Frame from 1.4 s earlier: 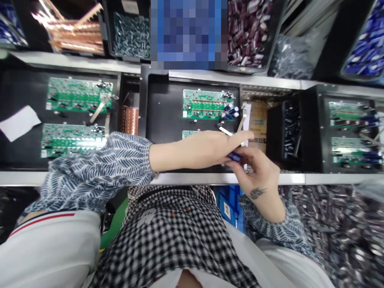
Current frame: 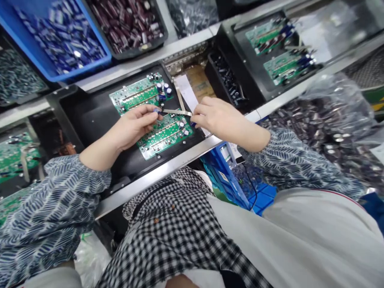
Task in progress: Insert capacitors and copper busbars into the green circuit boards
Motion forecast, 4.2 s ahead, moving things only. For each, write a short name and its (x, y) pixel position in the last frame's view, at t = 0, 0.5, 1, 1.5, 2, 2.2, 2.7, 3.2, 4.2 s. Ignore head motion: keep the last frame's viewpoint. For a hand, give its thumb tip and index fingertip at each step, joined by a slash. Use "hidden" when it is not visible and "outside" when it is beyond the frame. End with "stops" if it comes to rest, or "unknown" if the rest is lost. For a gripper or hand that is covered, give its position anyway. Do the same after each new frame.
blue cylindrical capacitor: (194, 124) (195, 130) (186, 126) (187, 125) (186, 125) (185, 127) (182, 136) (194, 130) (186, 130)
blue cylindrical capacitor: (158, 110) (151, 104) (145, 99) (160, 108) (166, 113) (167, 114) (186, 129) (187, 125) (187, 125)
left hand: (162, 115)/(158, 113) (146, 103)/(144, 103) (146, 106)/(146, 102) (158, 114)/(161, 112) (161, 118)/(167, 114) (162, 120)/(167, 116) (182, 139)/(185, 135) (161, 103)/(163, 100) (125, 45)/(125, 33)
right hand: (192, 123)/(193, 123) (196, 132)/(193, 129) (187, 127)/(186, 123) (186, 125)/(185, 123) (187, 124)/(183, 123) (186, 125)/(184, 125) (186, 136)/(179, 126) (195, 132)/(196, 130) (174, 105)/(170, 102)

